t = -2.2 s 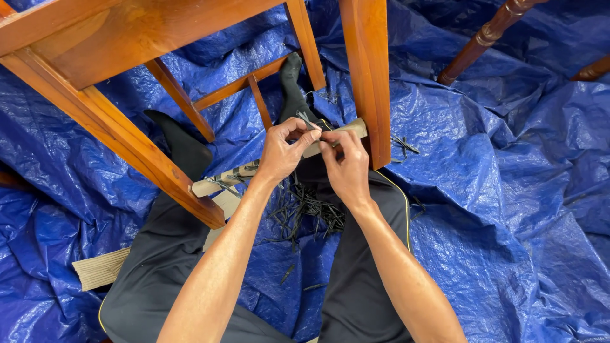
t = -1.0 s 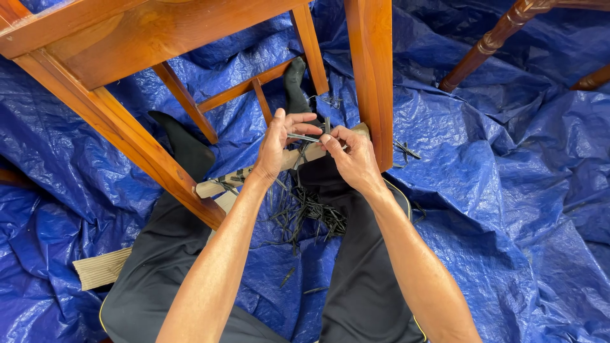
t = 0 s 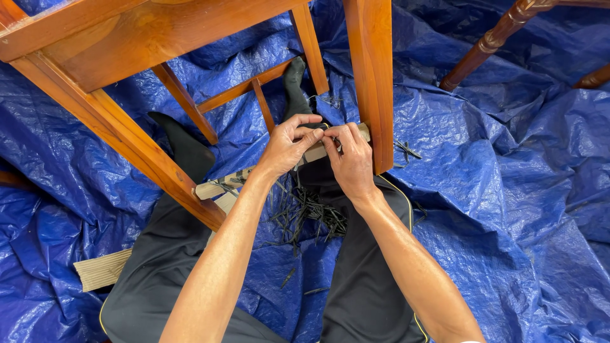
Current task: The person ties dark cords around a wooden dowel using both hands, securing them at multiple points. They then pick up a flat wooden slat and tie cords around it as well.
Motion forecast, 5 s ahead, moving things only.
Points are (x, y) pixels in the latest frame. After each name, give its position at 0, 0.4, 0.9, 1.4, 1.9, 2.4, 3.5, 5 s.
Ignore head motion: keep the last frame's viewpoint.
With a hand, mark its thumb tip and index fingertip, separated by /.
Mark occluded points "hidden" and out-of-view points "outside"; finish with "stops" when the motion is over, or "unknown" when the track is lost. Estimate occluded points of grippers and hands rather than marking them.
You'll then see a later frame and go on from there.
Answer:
left hand: (322, 131)/(320, 121) (317, 128)/(318, 116) (311, 122)/(308, 122) (324, 132)/(323, 124) (325, 164)/(331, 168) (334, 169)/(331, 180) (321, 148)/(316, 147) (325, 147)/(314, 132)
right hand: (323, 137)/(327, 134) (321, 135)/(327, 134) (328, 170)/(336, 171) (323, 139)/(326, 137) (323, 135)/(331, 136) (328, 132)/(329, 134) (326, 138)/(326, 140) (326, 144)/(326, 135)

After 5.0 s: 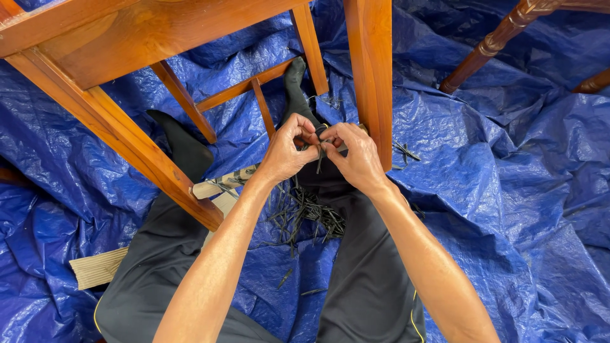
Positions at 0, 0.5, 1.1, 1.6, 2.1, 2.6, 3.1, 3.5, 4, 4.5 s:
left hand: (324, 148)/(313, 133) (318, 139)/(323, 136) (317, 142)/(316, 141) (315, 138)/(314, 138) (307, 133)/(307, 126) (248, 266)/(249, 263) (258, 260)/(260, 256) (259, 259)/(260, 256) (286, 250)/(273, 233) (274, 232)/(278, 229)
right hand: (325, 145)/(325, 136) (322, 141)/(329, 138) (326, 146)/(334, 147) (324, 161)/(331, 164) (329, 169)/(336, 170) (301, 227)/(307, 221) (284, 229)/(286, 215) (282, 222)/(280, 223) (277, 228)/(273, 231) (281, 234)/(280, 238)

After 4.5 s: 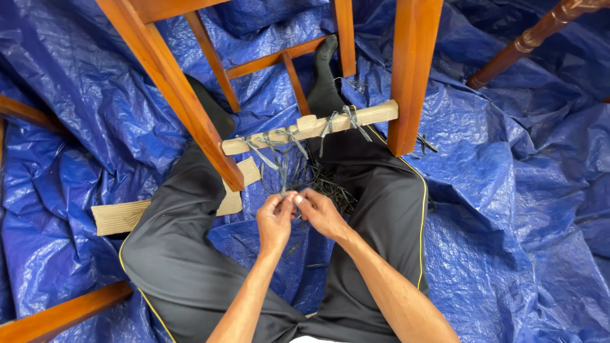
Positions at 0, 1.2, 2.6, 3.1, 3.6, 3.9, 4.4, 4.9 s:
dark grey plastic cord: (288, 191) (371, 132) (379, 108) (377, 106) (370, 113) (373, 108) (379, 107) (384, 100)
left hand: (291, 196)/(295, 195) (369, 111)/(365, 102) (364, 127)/(379, 118) (377, 91)/(375, 88) (372, 84)/(369, 83) (374, 66)/(375, 67) (371, 64)/(369, 66) (390, 93)/(382, 87)
right hand: (297, 200)/(295, 205) (378, 120)/(372, 120) (394, 85)/(384, 92) (404, 120)/(399, 110) (363, 118)/(357, 114) (374, 123)/(361, 129) (387, 136)/(379, 152) (423, 98)/(401, 101)

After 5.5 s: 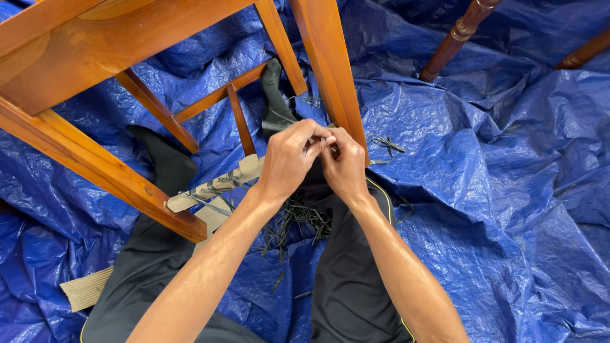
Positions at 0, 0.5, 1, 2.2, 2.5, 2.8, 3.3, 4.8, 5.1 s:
dark grey plastic cord: (325, 141) (315, 151) (333, 144) (330, 127) (326, 127) (320, 135) (319, 140) (318, 130) (325, 127)
left hand: (329, 142)/(322, 136) (319, 138)/(322, 133) (328, 122)/(316, 143) (331, 142)/(331, 133) (325, 131)/(322, 129) (303, 115)/(302, 114) (326, 150)/(327, 139) (334, 136)/(329, 102) (313, 135)/(319, 125)
right hand: (323, 135)/(321, 132) (324, 140)/(326, 144) (324, 137)/(328, 133) (333, 130)/(339, 134) (323, 142)/(328, 137) (328, 143)/(331, 142) (324, 140)/(327, 132) (323, 142)/(320, 137) (322, 135)/(321, 137)

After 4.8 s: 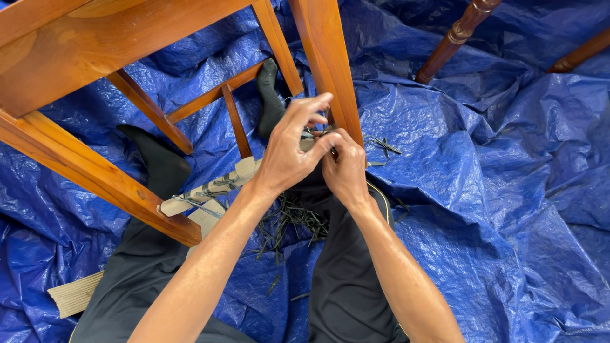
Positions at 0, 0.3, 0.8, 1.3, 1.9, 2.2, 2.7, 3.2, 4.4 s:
left hand: (337, 138)/(332, 103) (314, 136)/(320, 126) (319, 136)/(322, 128) (323, 136)/(320, 132) (318, 137)/(312, 114) (322, 144)/(316, 138) (323, 141)/(318, 142) (320, 145)/(316, 140) (245, 249)/(245, 243)
right hand: (324, 143)/(321, 139) (323, 136)/(322, 138) (329, 131)/(331, 133) (328, 135)/(333, 133) (330, 140)/(328, 141) (329, 141)/(326, 141) (327, 143)/(321, 142) (324, 137)/(327, 138) (275, 236)/(278, 229)

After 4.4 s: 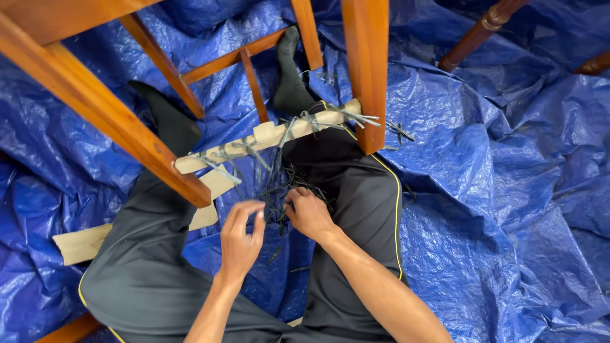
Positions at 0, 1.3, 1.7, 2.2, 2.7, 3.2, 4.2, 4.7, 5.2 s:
folded grey plastic cord: hidden hidden hidden hidden (494, 150) (383, 183) hidden hidden hidden
left hand: (260, 213)/(260, 207) (271, 252)/(270, 246) (275, 253)/(274, 247) (282, 252)/(282, 247) (284, 252)/(285, 247) (278, 263)/(278, 256) (225, 207)/(218, 195) (215, 208)/(208, 191) (213, 210)/(203, 193)
right hand: (287, 206)/(290, 200) (271, 223)/(274, 207) (368, 193)/(366, 187) (340, 150)/(345, 143) (489, 175)/(481, 166) (380, 207)/(383, 190) (352, 206)/(352, 195) (280, 199)/(274, 194) (275, 207)/(268, 203)

